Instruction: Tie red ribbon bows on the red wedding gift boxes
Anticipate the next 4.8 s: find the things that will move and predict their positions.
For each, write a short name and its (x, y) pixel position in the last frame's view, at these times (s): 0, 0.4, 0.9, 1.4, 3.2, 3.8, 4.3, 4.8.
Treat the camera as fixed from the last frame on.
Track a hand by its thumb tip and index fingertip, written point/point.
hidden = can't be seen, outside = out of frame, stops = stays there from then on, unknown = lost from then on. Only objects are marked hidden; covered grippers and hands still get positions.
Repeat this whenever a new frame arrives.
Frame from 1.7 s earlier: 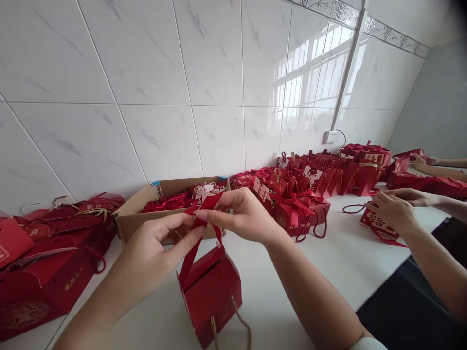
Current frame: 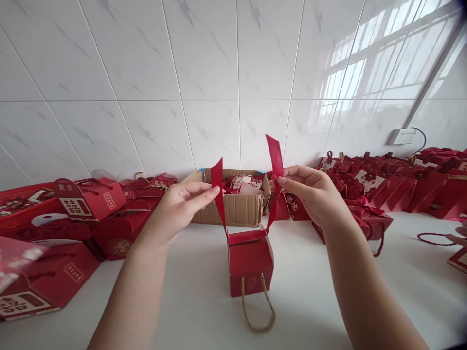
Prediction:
long red satin ribbon: (220, 201) (219, 200) (222, 199) (226, 199) (244, 210) (254, 213) (251, 243) (251, 250)
left hand: (219, 189)/(220, 195) (218, 185)/(221, 188) (224, 185)/(227, 189) (227, 186)/(231, 188) (244, 196)/(252, 214) (221, 218)/(217, 225) (195, 271)/(192, 284) (182, 281)/(178, 293)
right hand: (279, 180)/(277, 178) (278, 184)/(278, 183) (278, 181)/(278, 180) (285, 176)/(284, 177) (258, 208)/(244, 213) (284, 199)/(278, 207) (309, 256)/(310, 268) (328, 264)/(329, 275)

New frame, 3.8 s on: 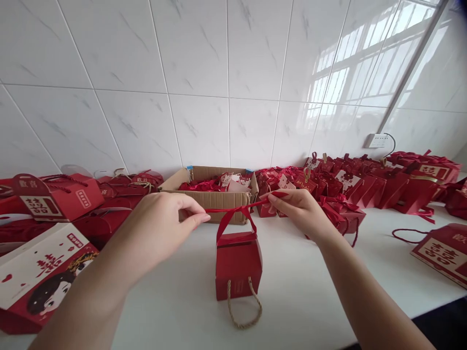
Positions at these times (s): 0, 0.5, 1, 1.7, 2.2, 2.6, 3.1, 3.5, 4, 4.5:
small red gift box with gold rope handle: (238, 265) (240, 268) (239, 266) (240, 270) (240, 266) (239, 270) (239, 271) (238, 274) stops
long red satin ribbon: (239, 210) (238, 241) (238, 248) (238, 249) (239, 249) (237, 254) (238, 254) (238, 243) (240, 238) (236, 245)
left hand: (207, 216)/(202, 223) (180, 271)/(176, 285) (166, 282)/(161, 295) (230, 254)/(223, 248) (230, 257)/(217, 245) (230, 256)/(205, 263) (229, 256)/(208, 262) (230, 248)/(223, 239) (238, 230)/(238, 235) (220, 242)/(216, 259)
right hand: (268, 196)/(263, 205) (293, 251)/(294, 262) (311, 258)/(311, 268) (247, 254)/(254, 250) (247, 253)/(256, 247) (253, 248)/(270, 260) (267, 245)/(272, 256) (242, 245)/(231, 242) (244, 239)/(239, 237) (239, 246)/(241, 256)

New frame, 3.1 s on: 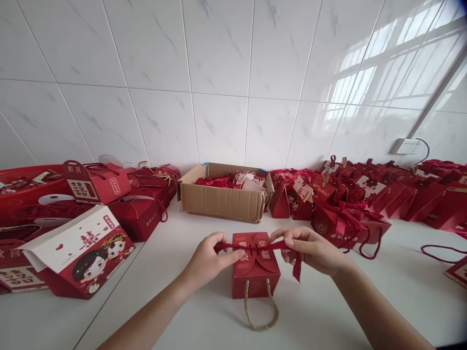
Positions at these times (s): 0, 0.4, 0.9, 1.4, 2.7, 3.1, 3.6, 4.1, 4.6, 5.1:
small red gift box with gold rope handle: (255, 264) (255, 268) (256, 267) (255, 269) (255, 273) (255, 274) (253, 275) (252, 279) (250, 286) (247, 283)
long red satin ribbon: (254, 248) (254, 238) (258, 233) (252, 240) (252, 234) (250, 244) (253, 244) (252, 246) (254, 253) (256, 256)
left hand: (245, 250)/(224, 253) (247, 242)/(240, 232) (257, 225)/(256, 230) (236, 235)/(231, 251) (248, 239)/(249, 240) (248, 247)/(247, 251) (248, 244)/(249, 249) (240, 247)/(248, 252) (252, 257)/(254, 251) (245, 255)/(254, 255)
right hand: (285, 242)/(289, 254) (260, 239)/(248, 236) (262, 234)/(255, 232) (256, 240)/(257, 251) (255, 235)/(259, 239) (254, 243)/(250, 243) (261, 245)/(248, 243) (255, 251)/(262, 244) (259, 253)/(268, 251) (267, 246)/(255, 232)

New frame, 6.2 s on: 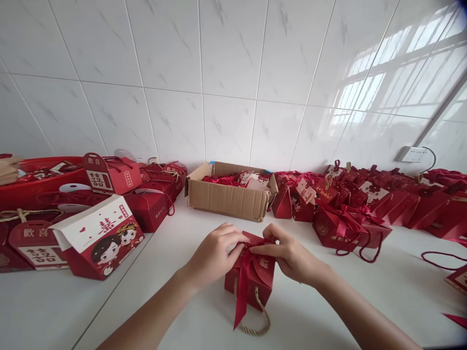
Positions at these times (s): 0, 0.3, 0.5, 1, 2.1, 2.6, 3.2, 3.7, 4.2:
long red satin ribbon: (247, 253) (248, 253) (248, 254) (247, 254) (263, 251) (264, 249) (263, 246) (262, 244) (259, 243)
left hand: (241, 244)/(251, 246) (237, 240)/(245, 244) (241, 241)/(244, 246) (244, 242)/(249, 248) (261, 249)/(247, 256) (261, 251)/(237, 255) (260, 248)/(239, 255) (262, 246)/(253, 256) (260, 244)/(243, 254)
right hand: (270, 249)/(248, 252) (272, 250)/(251, 258) (272, 251)/(251, 260) (272, 251)/(249, 254) (272, 236)/(278, 237) (272, 232)/(284, 233) (274, 231)/(289, 231) (273, 229)/(284, 228) (271, 248)/(286, 257)

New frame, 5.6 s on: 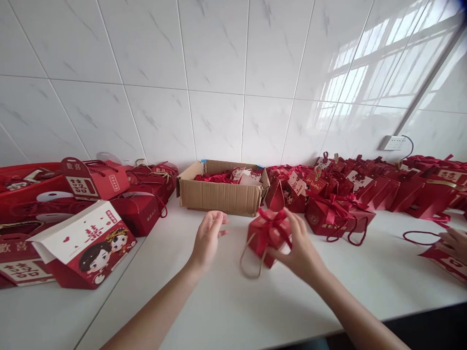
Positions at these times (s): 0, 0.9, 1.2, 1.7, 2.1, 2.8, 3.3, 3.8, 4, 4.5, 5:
small red gift box with gold rope handle: (268, 238) (305, 215) stops
long red satin ribbon: (271, 224) (306, 199) stops
red and white gift box with cartoon couple: (85, 244) (106, 242) (122, 242) (270, 253) (244, 221) (239, 215) (247, 223) (246, 223) (245, 224) stops
left hand: (222, 212)/(226, 219) (93, 267)/(66, 273) (96, 261)/(79, 263) (243, 257)/(250, 247) (230, 221)/(226, 203) (214, 186)/(210, 198) (198, 187)/(199, 187) (175, 186)/(177, 182) (183, 200)/(184, 200) (177, 210)/(190, 204) (197, 177)/(196, 172)
right hand: (271, 243)/(285, 209) (293, 297)/(281, 271) (294, 297)/(282, 272) (277, 232)/(273, 216) (246, 220)/(243, 219) (241, 207)/(247, 210) (256, 226)/(252, 226) (265, 235)/(256, 236) (266, 237)/(257, 238) stops

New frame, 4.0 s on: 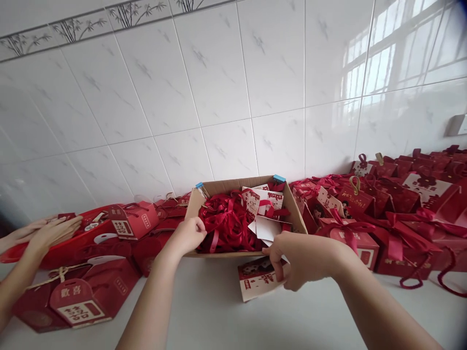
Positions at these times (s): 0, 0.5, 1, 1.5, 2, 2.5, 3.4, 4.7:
red and white gift box with cartoon couple: (260, 278) (261, 279) (260, 281) (261, 279) (261, 279) (259, 278) hidden (263, 244)
open cardboard box of ribbons: (243, 219) (241, 220) (243, 219) (243, 219) (242, 219) (240, 219) (234, 206) (234, 206)
red ribbon with flower-shaped tag: hidden hidden hidden hidden (217, 216) (229, 221) (244, 220) (260, 231)
left hand: (202, 234)/(203, 234) (198, 244)/(211, 235) (215, 206)/(214, 201) (212, 216)/(210, 214) (215, 206)/(213, 205) (216, 205)/(206, 206) (235, 214)/(243, 215) (244, 230)/(255, 235)

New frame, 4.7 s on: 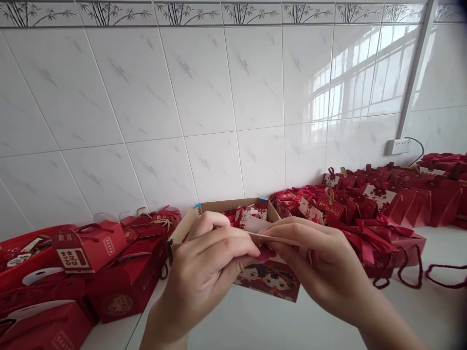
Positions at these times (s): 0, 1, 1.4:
red and white gift box with cartoon couple: (269, 267) (285, 309) (285, 302)
red ribbon with flower-shaped tag: (263, 253) (268, 263) (269, 259)
right hand: (278, 248)/(260, 244) (273, 259)/(259, 250) (271, 255)/(269, 254)

